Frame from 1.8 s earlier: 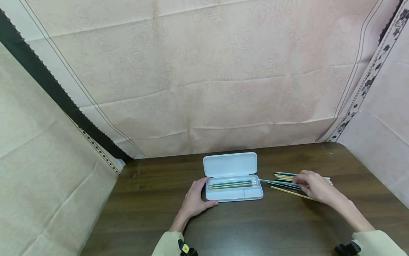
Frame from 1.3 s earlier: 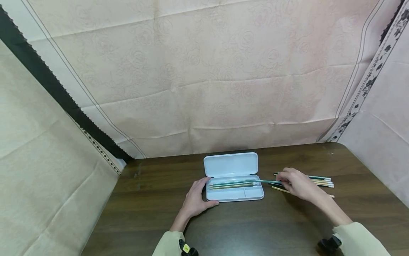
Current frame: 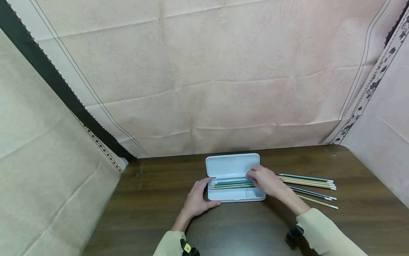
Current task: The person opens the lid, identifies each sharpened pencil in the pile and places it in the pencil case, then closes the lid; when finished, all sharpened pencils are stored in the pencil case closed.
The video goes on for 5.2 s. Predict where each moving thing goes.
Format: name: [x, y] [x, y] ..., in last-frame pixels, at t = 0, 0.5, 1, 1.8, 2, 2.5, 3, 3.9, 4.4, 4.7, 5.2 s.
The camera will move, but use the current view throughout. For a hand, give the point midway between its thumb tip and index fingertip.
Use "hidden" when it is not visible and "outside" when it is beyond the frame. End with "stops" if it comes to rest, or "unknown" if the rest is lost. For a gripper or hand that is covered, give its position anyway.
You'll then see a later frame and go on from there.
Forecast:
right hand: [247, 180] [244, 181] [244, 180] [296, 179] [305, 182] [317, 185] [319, 186] [318, 185] [318, 186] [317, 186] [310, 187]

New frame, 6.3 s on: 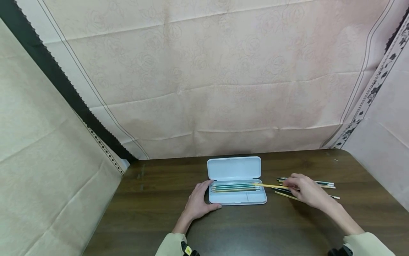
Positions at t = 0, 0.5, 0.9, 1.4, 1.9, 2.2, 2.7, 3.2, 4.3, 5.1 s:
yellow pencil: [276, 186] [262, 187] [250, 187] [240, 188] [236, 190] stops
right hand: [285, 189] [272, 189] [261, 188] [251, 188] [247, 189] [246, 189] [274, 180] [310, 182] [318, 181] [317, 182]

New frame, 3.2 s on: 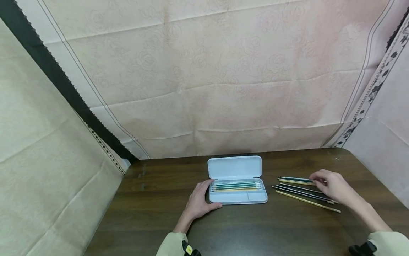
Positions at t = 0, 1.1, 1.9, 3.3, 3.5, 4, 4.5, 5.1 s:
teal pencil: [307, 180] [307, 180] [306, 179] [296, 181] [290, 181] [276, 182] [261, 182] [246, 183]
right hand: [310, 181] [319, 180] [318, 181] [309, 185] [303, 185] [285, 185] [272, 184] [259, 183]

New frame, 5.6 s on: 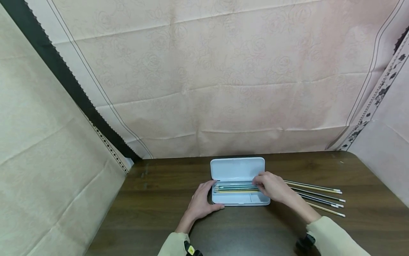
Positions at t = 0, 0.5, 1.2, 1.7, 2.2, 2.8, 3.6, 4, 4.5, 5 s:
light blue hinged pencil case: [239, 181] [239, 181] [239, 181] [239, 181] [239, 181] [240, 183] [240, 185] [240, 187] [240, 189] [241, 191]
right hand: [254, 187] [251, 188] [251, 188] [265, 168] [266, 160] [262, 161] [261, 167] [262, 169] [262, 173] [263, 181]

